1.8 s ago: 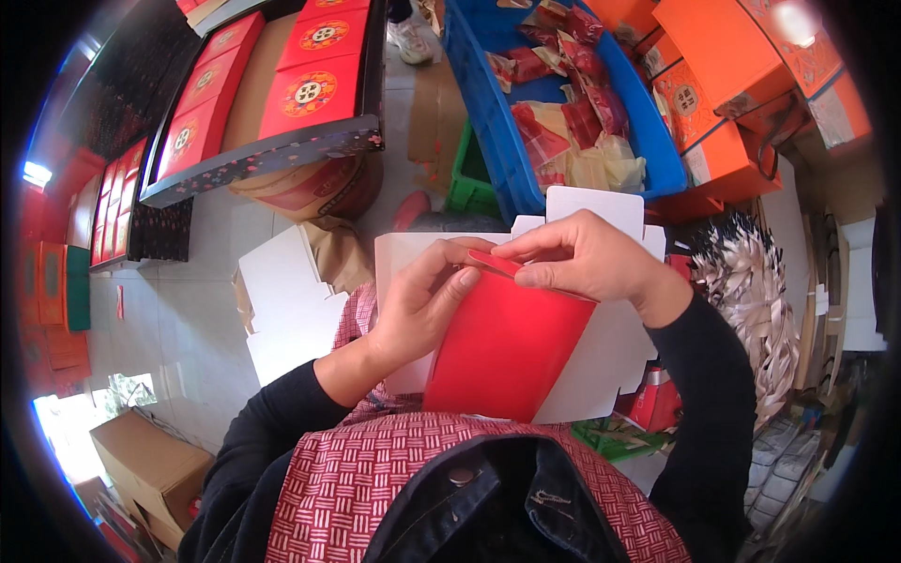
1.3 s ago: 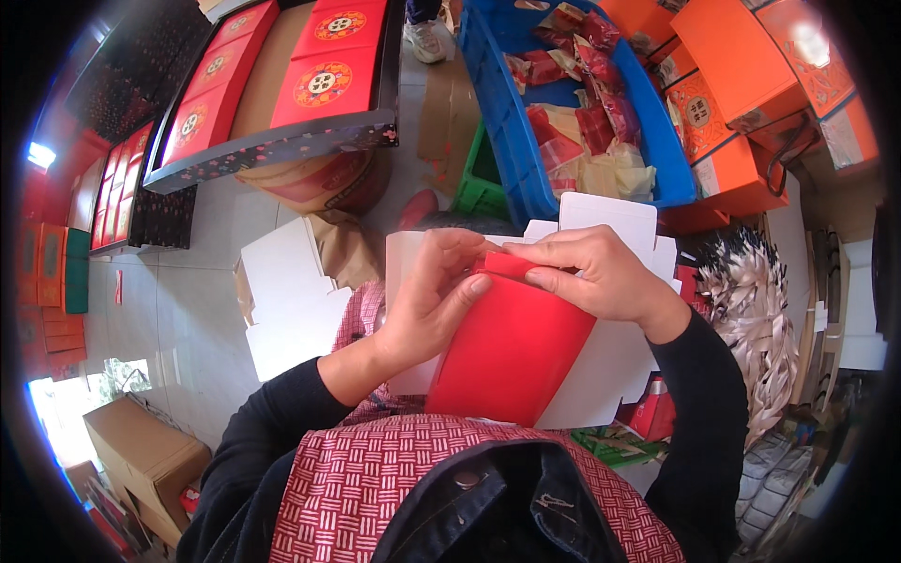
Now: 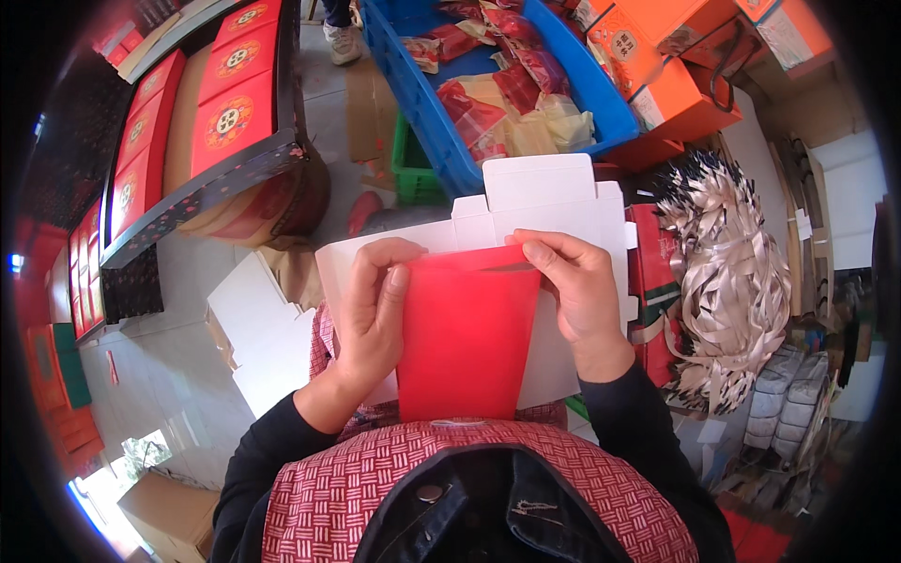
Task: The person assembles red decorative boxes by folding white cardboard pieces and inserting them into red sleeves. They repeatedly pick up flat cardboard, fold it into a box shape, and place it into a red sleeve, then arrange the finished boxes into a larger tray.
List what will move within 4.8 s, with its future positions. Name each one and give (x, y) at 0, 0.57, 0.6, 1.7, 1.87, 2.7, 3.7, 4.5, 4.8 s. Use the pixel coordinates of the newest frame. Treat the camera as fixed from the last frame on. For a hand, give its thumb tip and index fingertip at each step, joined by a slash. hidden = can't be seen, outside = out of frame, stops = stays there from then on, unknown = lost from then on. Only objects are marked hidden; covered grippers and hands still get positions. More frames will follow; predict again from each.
red decorated cardboard box: (467, 335) (466, 340) (464, 342) (445, 227) (405, 213) (167, 138) (175, 153) (180, 157) (187, 156)
left hand: (404, 268)/(416, 257) (461, 302)/(434, 249) (461, 302)/(434, 250) (356, 247)/(376, 221) (345, 248)/(350, 223) (149, 155)/(145, 156) (163, 187)/(156, 158) (167, 180)/(159, 156) (168, 180)/(158, 157)
right hand: (530, 244)/(516, 234) (524, 284)/(522, 262) (523, 286)/(522, 264) (469, 305)/(453, 274) (453, 283)/(437, 257) (417, 243)/(403, 211) (156, 150)/(167, 148) (167, 144)/(175, 142) (169, 159)/(166, 149)

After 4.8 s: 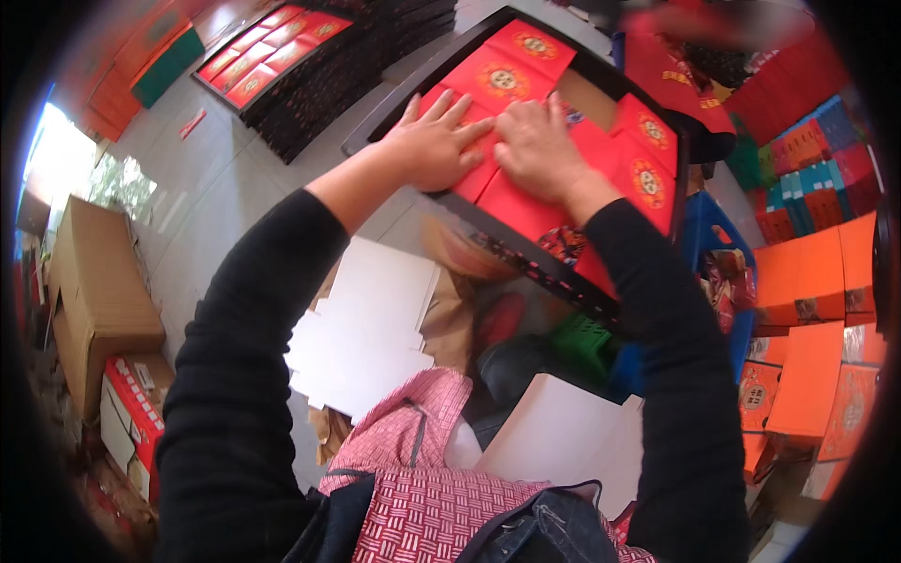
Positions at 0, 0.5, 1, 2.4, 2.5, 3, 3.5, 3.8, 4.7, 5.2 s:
red decorated cardboard box: (546, 201) (547, 186) (551, 188) (582, 269) stops
red and white cardboard box blank: (570, 443) (570, 443) (570, 443) (570, 443) (581, 442) (597, 440) (550, 462) (562, 462) (520, 492) (549, 493)
left hand: (478, 157)/(484, 117) (473, 155)/(480, 120) (467, 156)/(475, 120) (506, 427)/(535, 435) (501, 442)/(538, 452) (535, 454)/(539, 429) outside/(603, 517) (567, 535)/(581, 517) (533, 519)/(542, 501) (574, 517)/(576, 501)
right hand: (498, 143)/(501, 127) (536, 97)/(553, 113) (544, 119)/(549, 114) (513, 477)/(530, 472) (514, 471)/(525, 467) (525, 512)/(535, 522) outside outside (600, 516)/(586, 503) (614, 489)/(608, 468)

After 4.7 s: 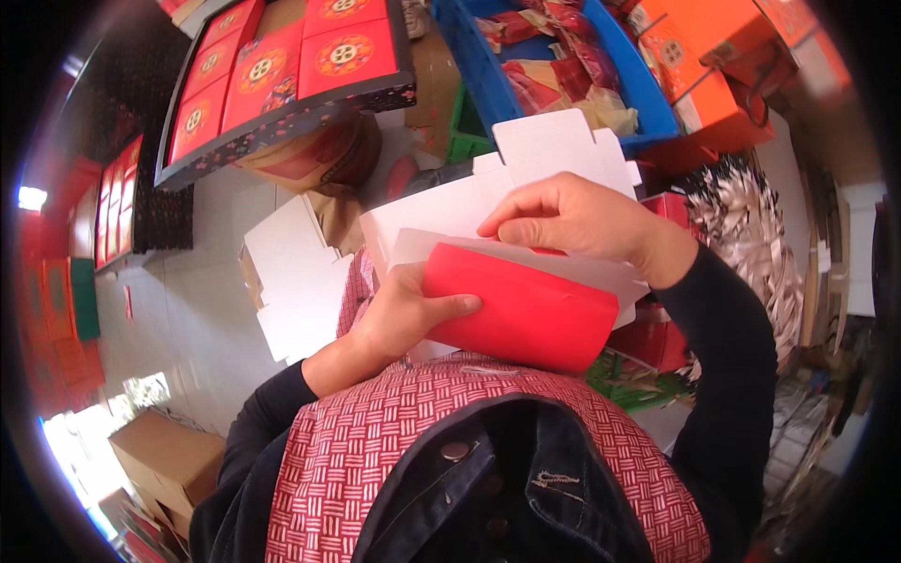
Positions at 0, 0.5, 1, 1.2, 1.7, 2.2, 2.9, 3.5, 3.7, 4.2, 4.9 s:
red and white cardboard box blank: (518, 303) (550, 284) (570, 281) (571, 293) (564, 301) (574, 295) (552, 293) (532, 294) (533, 297) (536, 300) (517, 266)
left hand: (474, 302)/(477, 280) (507, 267)/(507, 252) (512, 277)/(512, 263) (517, 282)/(514, 267) (514, 278)/(512, 271) (516, 277)/(515, 264) (486, 248)/(496, 256) (460, 229)/(480, 244) (456, 229)/(480, 244) (456, 228)/(476, 246) (447, 161)/(454, 178)
right hand: (503, 236)/(493, 240) (517, 204)/(505, 194) (556, 204)/(540, 223) (534, 207)/(528, 224) (512, 230)/(513, 225) (533, 235)/(516, 236) (526, 232)/(509, 219) (519, 232)/(493, 209) (519, 237)/(487, 211) (514, 248)/(498, 227) (630, 292)/(597, 213)

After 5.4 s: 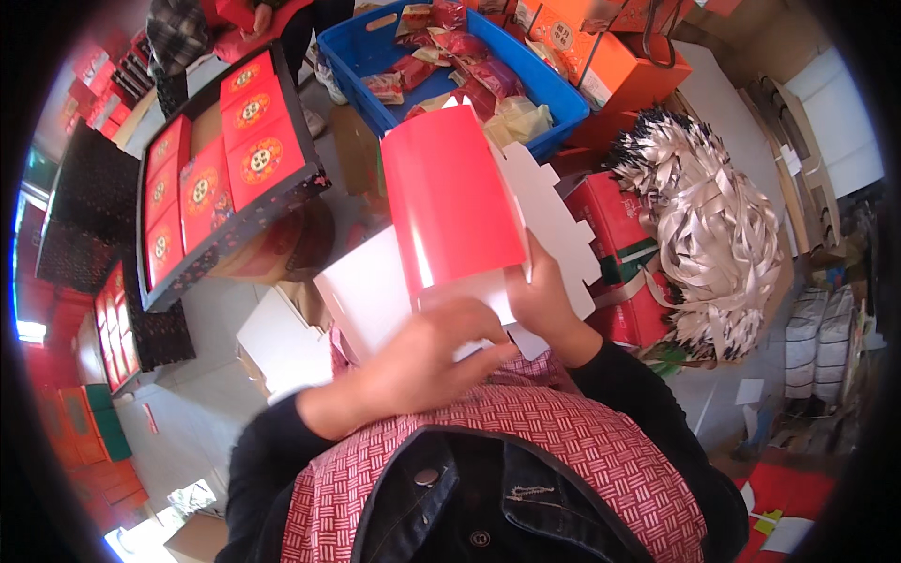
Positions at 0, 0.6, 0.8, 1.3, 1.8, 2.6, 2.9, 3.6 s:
red and white cardboard box blank: (450, 204) (427, 208) (422, 207) (420, 206) (416, 209) (413, 213) stops
left hand: (486, 338)/(491, 319) (464, 277)/(442, 243) (462, 276)/(442, 242) (465, 276)/(444, 243) (467, 279)/(456, 249) (465, 277)/(451, 248) (462, 274)/(448, 248) (460, 269)/(448, 240)
right hand: (505, 248)/(501, 220) (516, 240)/(486, 214) (495, 237)/(483, 212) (491, 238)/(481, 215) (486, 248)/(490, 219) (485, 245)/(490, 221) stops

